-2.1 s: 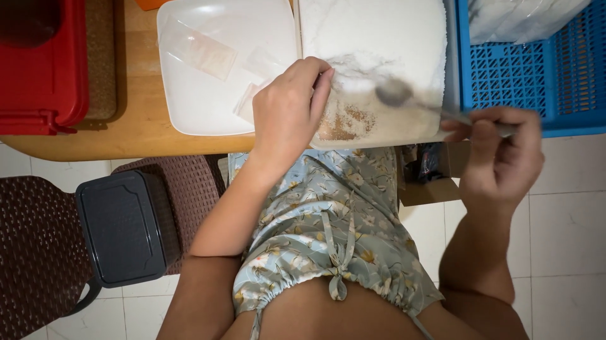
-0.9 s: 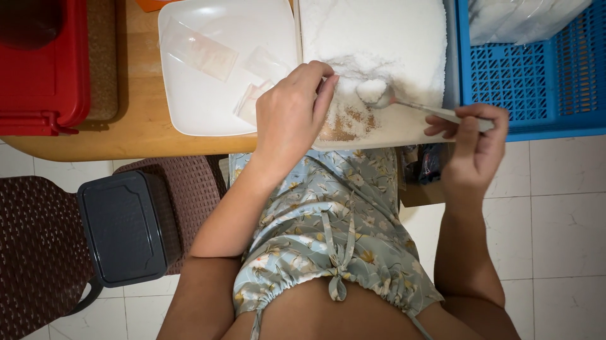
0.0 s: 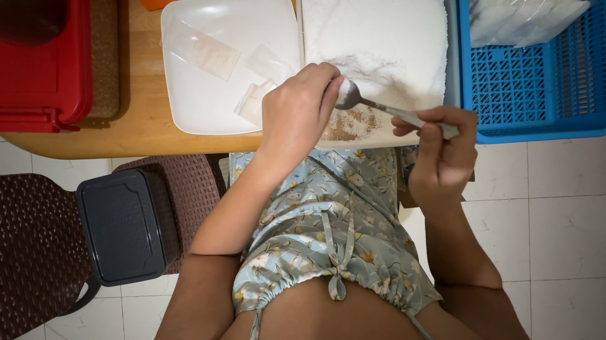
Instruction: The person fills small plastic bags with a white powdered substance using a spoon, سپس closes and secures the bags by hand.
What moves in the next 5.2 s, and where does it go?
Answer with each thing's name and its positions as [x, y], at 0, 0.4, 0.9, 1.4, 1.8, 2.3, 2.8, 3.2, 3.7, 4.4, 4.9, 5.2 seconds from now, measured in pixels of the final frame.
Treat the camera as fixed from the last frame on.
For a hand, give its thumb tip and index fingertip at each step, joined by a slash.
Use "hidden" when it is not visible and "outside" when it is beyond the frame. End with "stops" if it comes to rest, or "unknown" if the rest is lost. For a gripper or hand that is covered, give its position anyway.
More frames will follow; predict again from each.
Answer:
metal spoon: [393, 110] [357, 99] [426, 105] [435, 132] [427, 105] [429, 109] [423, 114] [397, 111] [348, 96] [434, 130] [432, 117] [417, 106]
left hand: [336, 77]/[333, 78] [329, 70]/[329, 68] [335, 74]/[331, 74] [339, 76]/[335, 78] [339, 77]/[335, 79] [339, 75]/[335, 75] [338, 77]/[336, 76] [340, 80]/[336, 80] [317, 65]/[319, 64] [325, 72]/[324, 72] [328, 74]/[327, 73] [331, 75]/[328, 74]
right hand: [425, 125]/[429, 114] [374, 111]/[370, 98] [466, 119]/[471, 107] [471, 119]/[468, 125] [453, 104]/[458, 101] [470, 118]/[471, 112] [467, 124]/[469, 115] [429, 124]/[435, 112] [371, 112]/[363, 98] [473, 124]/[473, 127] [469, 108]/[476, 110] [441, 107]/[446, 103]

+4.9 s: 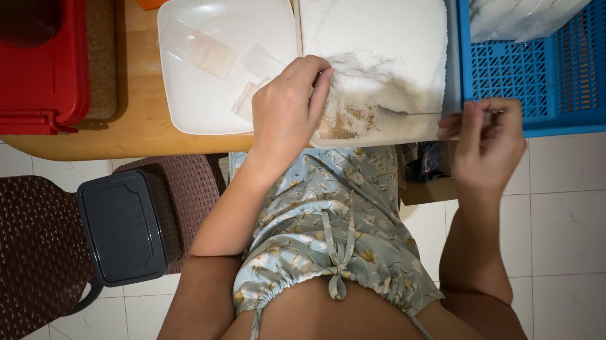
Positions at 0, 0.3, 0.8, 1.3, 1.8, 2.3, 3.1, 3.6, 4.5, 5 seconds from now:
metal spoon: [431, 113] [416, 103] [422, 111] [419, 113] [389, 110] [346, 96] [409, 131] [376, 104] [419, 114] [406, 109]
right hand: [468, 104]/[475, 106] [440, 103]/[445, 100] [458, 116]/[457, 110] [468, 124]/[471, 115] [419, 122]/[427, 110] [363, 109]/[363, 95] [433, 129]/[438, 129] [389, 112]/[394, 108] [466, 131]/[469, 123] [447, 124]/[452, 115]

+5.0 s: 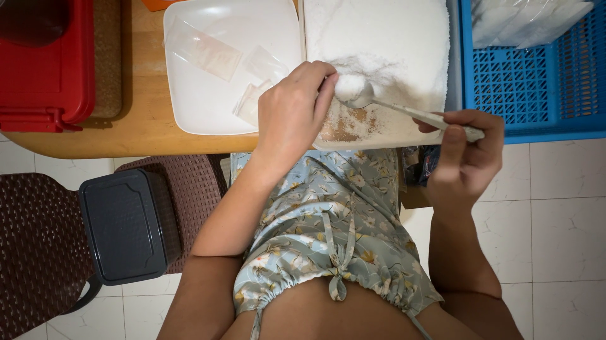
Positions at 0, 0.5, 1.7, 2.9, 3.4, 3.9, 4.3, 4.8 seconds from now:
metal spoon: [409, 111] [383, 107] [431, 131] [426, 112] [413, 113] [383, 105] [339, 98] [442, 103]
left hand: [331, 76]/[329, 73] [332, 76]/[331, 77] [330, 75]/[330, 75] [335, 78]/[331, 74] [336, 76]/[332, 77] [336, 76]/[334, 78] [317, 68]/[318, 68] [329, 74]/[328, 74]
right hand: [449, 127]/[454, 118] [410, 117]/[419, 107] [468, 120]/[467, 122] [470, 119]/[472, 112] [457, 122]/[459, 113] [415, 111]/[421, 100] [359, 108]/[351, 101] [478, 114]/[485, 106]

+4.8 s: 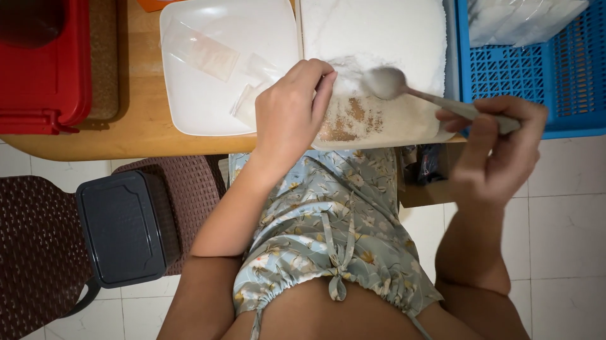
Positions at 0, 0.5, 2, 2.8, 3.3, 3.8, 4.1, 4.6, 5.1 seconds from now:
metal spoon: [441, 102] [436, 127] [415, 114] [347, 101] [426, 97] [409, 112] [388, 112] [364, 102] [417, 112]
right hand: [477, 113]/[484, 105] [467, 108]/[470, 114] [464, 124]/[463, 118] [367, 113]/[364, 103] [464, 112]/[467, 105] [425, 115]/[430, 113] [405, 119]/[406, 115] [368, 110]/[373, 103] [457, 127]/[461, 118]

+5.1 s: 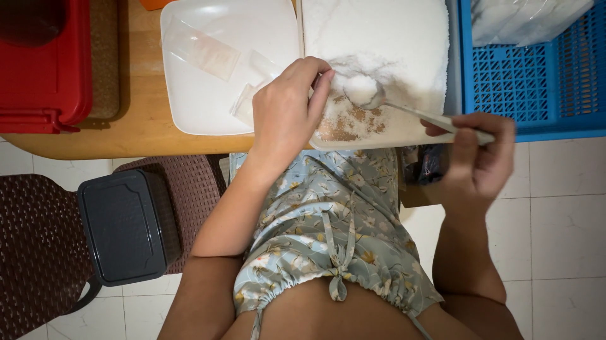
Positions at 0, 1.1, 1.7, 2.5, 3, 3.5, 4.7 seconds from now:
metal spoon: [417, 113] [384, 102] [347, 105] [421, 133] stops
small clear plastic bag: [267, 68] [265, 71] [263, 70] [268, 63] [290, 58] [359, 81] [336, 94]
left hand: [326, 74]/[325, 71] [329, 75]/[328, 77] [322, 67]/[322, 67] outside outside [380, 65]/[384, 2] [351, 98]/[353, 56]
right hand: [458, 128]/[462, 119] [408, 106]/[416, 96] [362, 119]/[355, 112] [443, 137]/[445, 119] [471, 135]/[501, 118] [343, 119]/[357, 98] [332, 140]/[338, 115]

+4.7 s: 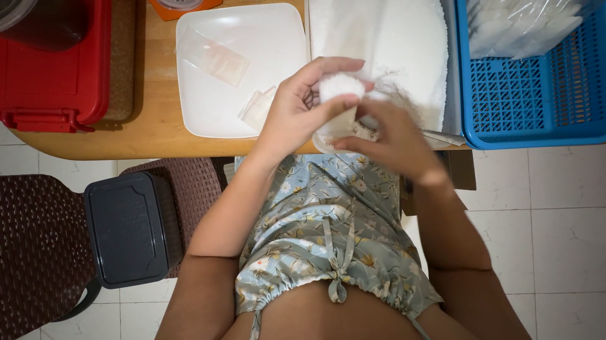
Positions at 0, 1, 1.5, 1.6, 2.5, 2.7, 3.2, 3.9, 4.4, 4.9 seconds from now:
small clear plastic bag: [341, 99] [316, 96] [306, 87] [305, 86] [302, 82] [303, 80] [303, 81] [320, 85] [320, 83] [314, 81]
left hand: [356, 103]/[358, 64] [309, 115]/[291, 121] [282, 105]/[266, 97] [277, 100]/[260, 93] [272, 86]/[250, 87] [275, 90]/[247, 89] [275, 88]/[249, 86] [287, 88]/[266, 87] [286, 87]/[268, 88] [278, 83]/[262, 87]
right hand: [337, 143]/[342, 120] [399, 109]/[395, 25] [352, 95]/[355, 93] [349, 98]/[353, 93] [336, 107]/[340, 95] [337, 104]/[343, 101] [334, 108]/[343, 103] [328, 120]/[329, 89] [328, 112]/[330, 92] [331, 106]/[332, 104]

